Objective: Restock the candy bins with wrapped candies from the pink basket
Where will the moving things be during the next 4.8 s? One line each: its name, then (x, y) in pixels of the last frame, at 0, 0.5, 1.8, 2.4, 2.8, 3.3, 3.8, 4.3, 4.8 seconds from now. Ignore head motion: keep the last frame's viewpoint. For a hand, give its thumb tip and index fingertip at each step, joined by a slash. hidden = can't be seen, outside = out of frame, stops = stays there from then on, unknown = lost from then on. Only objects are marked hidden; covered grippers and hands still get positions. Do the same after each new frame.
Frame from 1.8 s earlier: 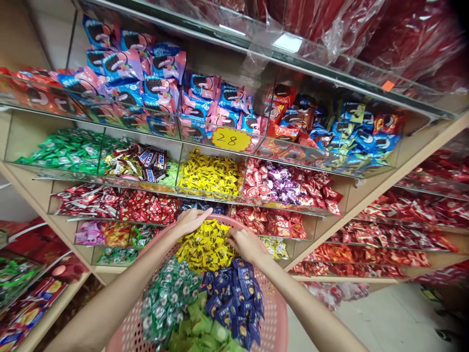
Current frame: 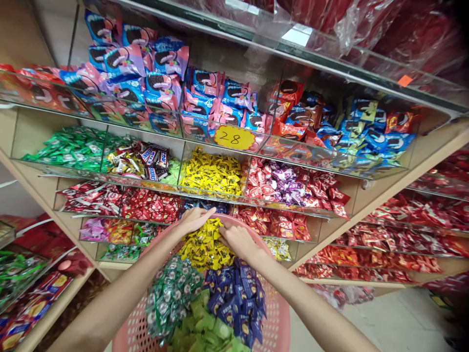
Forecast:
right hand: (221, 237)/(221, 236) (219, 234)/(218, 233) (221, 178)/(221, 172) (233, 219)/(231, 216) (233, 227)/(232, 223) (222, 229)/(218, 227) (224, 230)/(221, 225) (201, 275)/(199, 276) (202, 272)/(202, 272)

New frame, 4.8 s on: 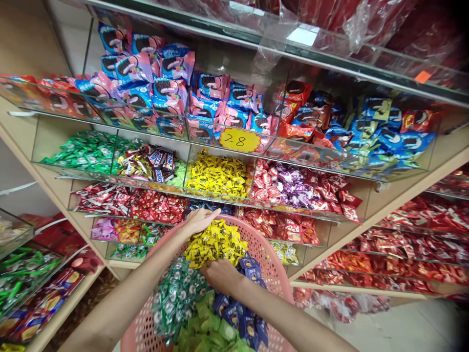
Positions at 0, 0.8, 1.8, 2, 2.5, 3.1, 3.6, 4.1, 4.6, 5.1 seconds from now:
left hand: (219, 212)/(214, 220) (214, 211)/(210, 217) (214, 211)/(209, 222) (215, 213)/(210, 223) (213, 214)/(208, 223) (211, 213)/(207, 220) (210, 211)/(205, 221) (210, 210)/(207, 219) (215, 211)/(210, 223) (209, 212)/(206, 222)
right hand: (208, 274)/(207, 274) (222, 179)/(225, 179) (222, 247)/(223, 252) (221, 251)/(221, 254) (213, 249)/(214, 247) (231, 185)/(233, 182) (235, 176)/(235, 176) (221, 241)/(218, 233) (197, 258)/(196, 256) (199, 252)/(197, 249)

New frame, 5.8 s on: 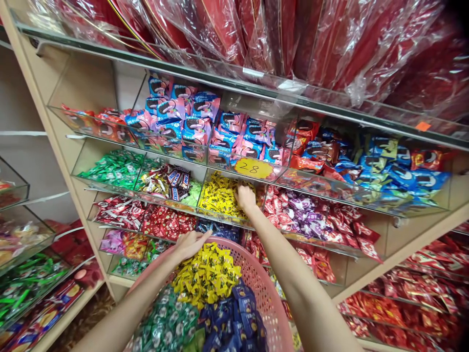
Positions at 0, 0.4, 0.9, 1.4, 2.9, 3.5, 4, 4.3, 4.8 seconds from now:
pink plastic basket of candies: (205, 317) (204, 324) (207, 335) (208, 339) (211, 323) (200, 315) (205, 322) (204, 330) (206, 334)
yellow wrapped candy: hidden (242, 213) (241, 251) (239, 255) hidden hidden hidden hidden hidden
yellow wrapped candy: hidden hidden hidden hidden hidden hidden (236, 193) (221, 236) (231, 255)
left hand: (211, 232)/(206, 243) (215, 231)/(210, 239) (224, 236)/(219, 238) (224, 237)/(220, 239) (221, 235)/(217, 240) (209, 234)/(206, 240) (215, 233)/(210, 240) stops
right hand: (237, 193)/(238, 189) (234, 217)/(236, 208) (242, 257)/(244, 249) (241, 262)/(241, 254) (232, 212)/(228, 206) (213, 192)/(215, 199) (230, 192)/(229, 197) (232, 231)/(230, 237) (233, 256)/(233, 262)

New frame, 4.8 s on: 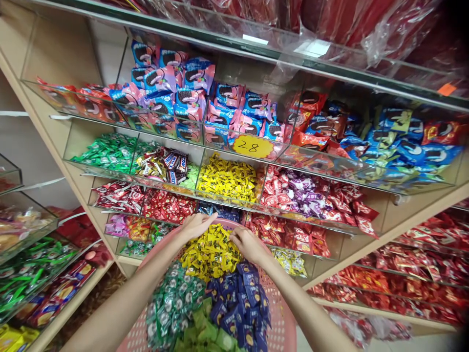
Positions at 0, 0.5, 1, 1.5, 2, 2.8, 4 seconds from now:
pink plastic basket of candies: (207, 302) (209, 301) (209, 296) (208, 295) (204, 292) (205, 296) (206, 307)
yellow wrapped candy: hidden hidden hidden hidden hidden (221, 201) (229, 240)
right hand: (232, 235)/(232, 241) (229, 230)/(230, 237) (226, 226)/(229, 232) (226, 195)/(228, 200) (203, 181)/(207, 178) (231, 202)/(230, 205) (231, 245)/(227, 247)

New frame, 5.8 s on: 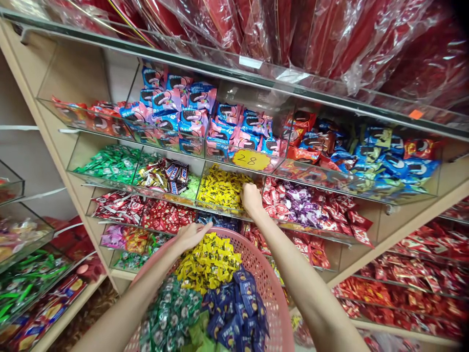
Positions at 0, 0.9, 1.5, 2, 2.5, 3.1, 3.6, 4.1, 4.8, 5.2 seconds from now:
pink plastic basket of candies: (204, 309) (208, 314) (211, 308) (211, 308) (212, 309) (211, 306) (206, 305) (209, 307) (209, 323) (210, 325)
yellow wrapped candy: hidden hidden hidden hidden hidden hidden hidden (242, 203) (230, 234) (224, 245)
left hand: (211, 225)/(208, 229) (218, 224)/(214, 231) (221, 223)/(216, 228) (220, 223)/(215, 228) (221, 222)/(217, 228) (219, 224)/(214, 230) (214, 226)/(210, 231) (223, 225)/(217, 232) (220, 227)/(216, 233) (224, 227)/(220, 234)
right hand: (245, 191)/(242, 191) (230, 243)/(227, 245) (233, 241)/(234, 244) (239, 240)/(240, 236) (238, 241)/(238, 238) (243, 226)/(239, 223) (245, 193)/(242, 193) (238, 201)/(236, 203) (239, 237)/(236, 241) (228, 253)/(228, 258)

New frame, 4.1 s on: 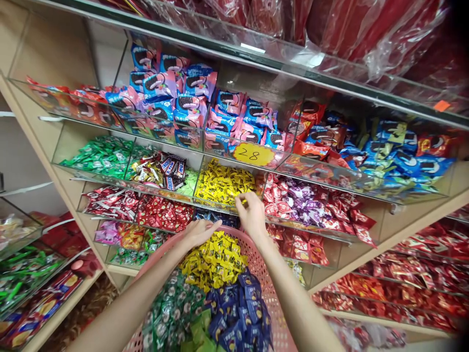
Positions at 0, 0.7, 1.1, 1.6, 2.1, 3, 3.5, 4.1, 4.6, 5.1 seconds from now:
pink plastic basket of candies: (206, 308) (206, 324) (207, 327) (207, 324) (210, 315) (204, 311) (205, 311) (205, 317) (211, 328) (208, 324)
yellow wrapped candy: (241, 200) (229, 232) (222, 243) hidden hidden hidden hidden hidden hidden hidden
yellow wrapped candy: hidden hidden hidden hidden hidden hidden hidden (230, 226) (227, 241) hidden
right hand: (238, 198)/(235, 200) (238, 236)/(235, 240) (226, 253)/(226, 257) (207, 259)/(206, 261) (204, 252)/(207, 251) (243, 186)/(241, 185) (242, 185)/(242, 182) (239, 227)/(237, 227) (231, 244)/(230, 245) (219, 245)/(216, 242)

